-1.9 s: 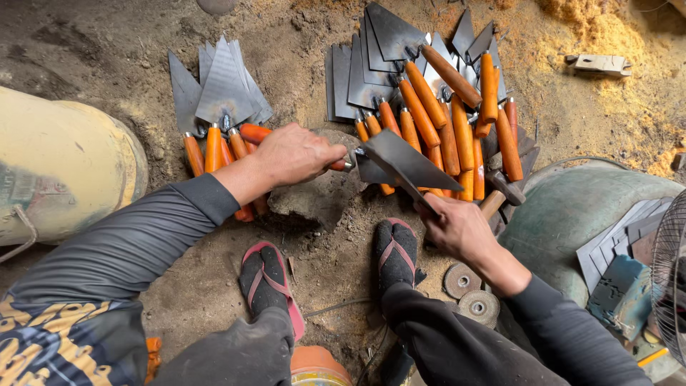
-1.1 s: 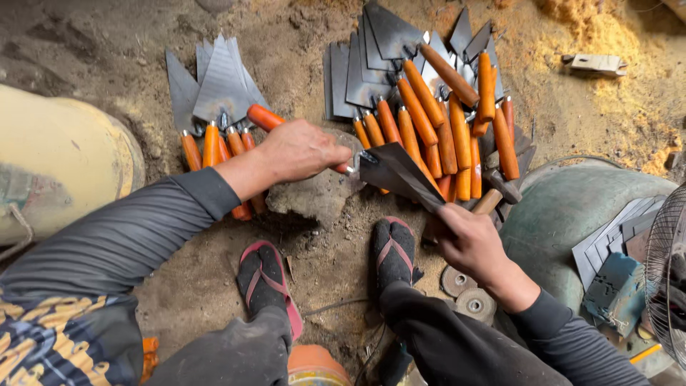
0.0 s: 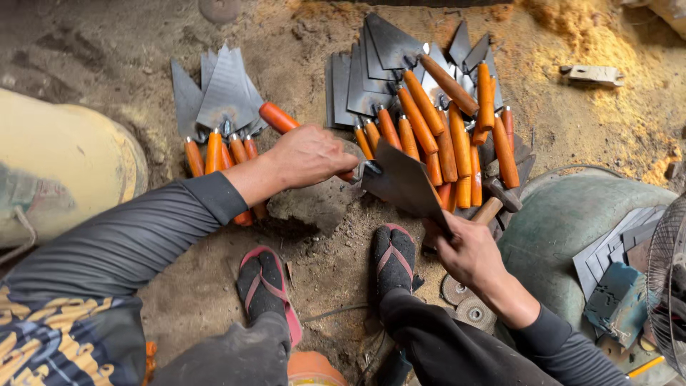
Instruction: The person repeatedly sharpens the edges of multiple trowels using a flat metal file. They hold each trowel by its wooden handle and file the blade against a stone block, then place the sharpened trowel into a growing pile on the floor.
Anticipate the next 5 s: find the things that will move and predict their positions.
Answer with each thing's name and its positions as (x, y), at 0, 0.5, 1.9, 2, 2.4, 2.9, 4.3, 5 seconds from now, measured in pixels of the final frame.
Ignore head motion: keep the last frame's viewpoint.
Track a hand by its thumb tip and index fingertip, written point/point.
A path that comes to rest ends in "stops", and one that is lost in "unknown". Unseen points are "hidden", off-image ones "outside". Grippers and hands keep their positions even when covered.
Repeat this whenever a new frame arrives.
flat kite-shaped steel plate: (411, 182) (401, 183) (328, 165) (328, 165) (328, 165) (328, 165) (328, 165) (354, 166)
trowel with reddish wooden handle: (349, 175) (350, 172) (368, 129) (373, 127) (377, 128) (380, 140) (152, 122) (207, 122)
left hand: (338, 163)/(333, 162) (339, 160)/(336, 158) (276, 172)/(289, 172) (274, 173)/(287, 175) (290, 173)/(302, 178) (295, 176)/(307, 182) (169, 131)/(170, 142) (208, 119)/(185, 99)
right hand: (441, 233)/(432, 207) (424, 228)/(427, 221) (348, 178)/(354, 174) (348, 174)/(357, 179) (350, 175)/(359, 183) (355, 174)/(364, 182) (339, 211)/(356, 199) (373, 185)/(361, 184)

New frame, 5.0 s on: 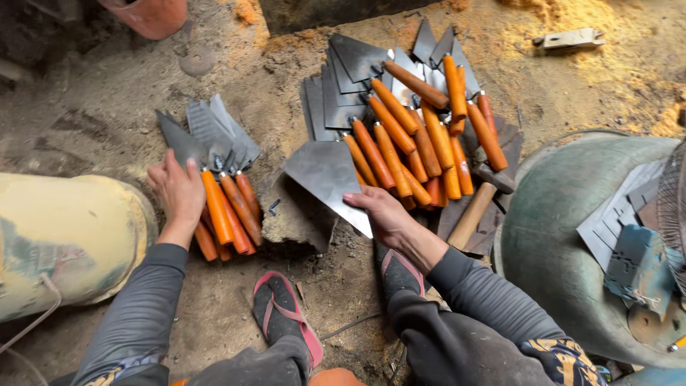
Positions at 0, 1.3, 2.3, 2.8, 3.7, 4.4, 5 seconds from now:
flat kite-shaped steel plate: (326, 178) (407, 154) (357, 176) (370, 191) (368, 202) (383, 186) (445, 140)
trowel with reddish wooden handle: (193, 166) (174, 188) stops
trowel with brown wooden handle: (385, 63) (312, 181) (310, 207) (312, 202) (318, 205) (161, 166) (183, 179)
left hand: (196, 164)/(174, 151) (334, 208)/(328, 210) (304, 235)/(299, 229) (277, 212)/(277, 207) (285, 204)/(282, 204) (174, 180)/(159, 183) (234, 140)/(221, 133)
right hand: (344, 192)/(337, 193) (399, 204)/(391, 218) (377, 225)/(372, 225) (393, 230)/(389, 227) (408, 240)/(393, 227) (406, 229)/(400, 221) (438, 195)/(434, 215)

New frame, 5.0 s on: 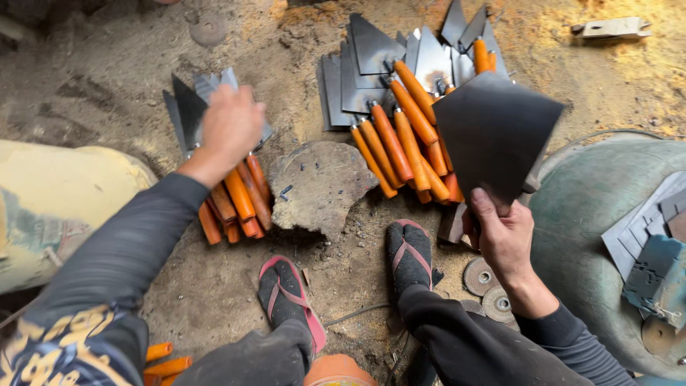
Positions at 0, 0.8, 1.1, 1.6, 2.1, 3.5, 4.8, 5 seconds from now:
flat kite-shaped steel plate: (495, 134) (557, 136) (474, 142) (357, 179) (383, 165) (388, 185) (400, 170) (398, 171)
trowel with orange wooden handle: (398, 63) (380, 83) (327, 98) (333, 185) (325, 182) (330, 182) (208, 116) (194, 129)
left hand: (260, 110)/(247, 101) (393, 66)/(384, 55) (339, 129)/(322, 126) (348, 205)/(346, 205) (330, 208)/(323, 205) (301, 179)/(300, 179) (215, 133)/(193, 119) (195, 139)/(172, 125)
right hand: (478, 194)/(469, 215) (522, 182)/(507, 189) (457, 191)/(445, 207) (377, 214)/(374, 203) (397, 213)/(398, 213) (415, 224)/(401, 212) (419, 219)/(414, 209) (417, 218)/(414, 208)

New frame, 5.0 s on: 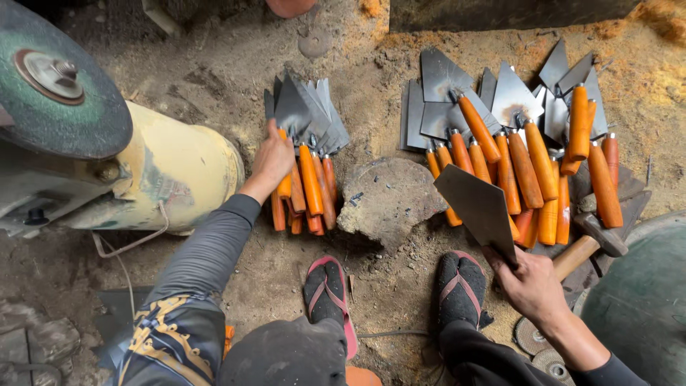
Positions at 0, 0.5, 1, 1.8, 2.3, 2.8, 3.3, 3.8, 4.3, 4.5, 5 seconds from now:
flat kite-shaped steel plate: (478, 206) (496, 193) (599, 174) (505, 190) (489, 213) (529, 214) (490, 226) (468, 215) (473, 217) (487, 207) (471, 212)
trowel with orange wooden handle: (282, 130) (304, 144) (289, 142) stops
trowel with orange wooden handle: (460, 96) (460, 96) (474, 108) (400, 196) (410, 199) (400, 201) (400, 195) (404, 196) (407, 194) (412, 191) (412, 192)
left hand: (288, 139)/(271, 123) (319, 147)/(296, 130) (517, 130)/(512, 123) (422, 221)/(413, 222) (430, 221)/(420, 223) (382, 215)/(379, 209) (381, 183)/(378, 183) (385, 182)/(382, 181) (390, 177)/(384, 177) (393, 176)/(388, 176) (396, 173)/(391, 174)
right hand: (491, 257)/(488, 246) (498, 241)/(500, 252) (573, 215)/(556, 229) (490, 244)/(487, 250) (470, 238)/(464, 240) (505, 260)/(499, 258) (494, 256)/(489, 245) (502, 271)/(496, 247) (503, 269)/(501, 263) (505, 268)/(498, 256) (503, 273)/(500, 255)

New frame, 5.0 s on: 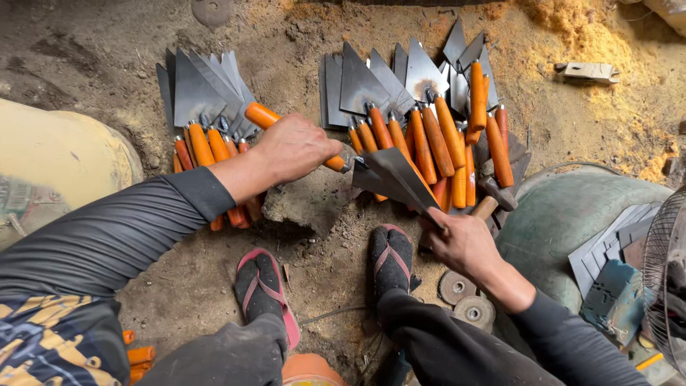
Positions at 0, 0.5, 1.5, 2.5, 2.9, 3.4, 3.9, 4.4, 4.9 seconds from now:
flat kite-shaped steel plate: (402, 182) (422, 193) (401, 188) (409, 182) (444, 194) (401, 189) (403, 189) (439, 197) (426, 180)

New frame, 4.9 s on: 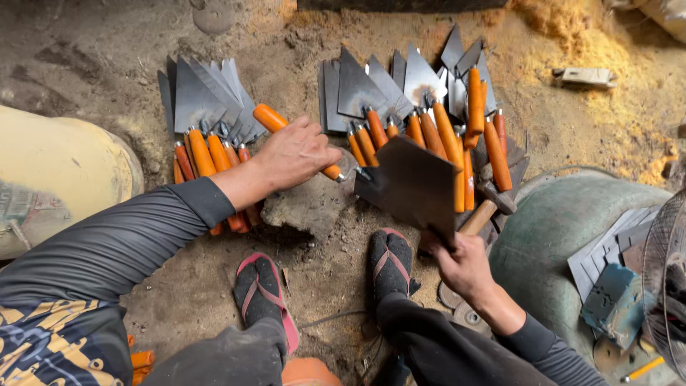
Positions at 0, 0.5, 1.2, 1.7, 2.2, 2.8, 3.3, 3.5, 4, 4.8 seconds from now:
flat kite-shaped steel plate: (420, 188) (398, 193) (419, 206) (443, 206) (403, 188) (401, 197) (444, 169) (522, 177) (516, 162) (381, 174)
trowel with orange wooden handle: (340, 177) (337, 179) (335, 179) (335, 178) (334, 180) (254, 126) (191, 124) stops
trowel with red-orange wooden handle: (371, 109) (371, 109) (371, 109) (371, 109) (371, 109) (371, 109) (371, 109) (371, 109) (383, 91) (345, 179)
left hand: (321, 156)/(318, 159) (320, 158)/(319, 160) (318, 157)/(316, 161) (317, 158)/(317, 161) (317, 158)/(316, 160) (257, 148)/(239, 130) (212, 135)/(174, 123) (258, 111)/(230, 109) (383, 95)/(360, 95) (355, 183)/(351, 191)
right hand: (431, 241)/(423, 228) (427, 247)/(419, 229) (421, 244)/(416, 239) (429, 238)/(424, 235) (424, 244)/(418, 240) (418, 248)/(415, 241) (434, 228)/(431, 239) (468, 227)/(452, 221) (477, 209)/(455, 206) (391, 218)/(393, 210)

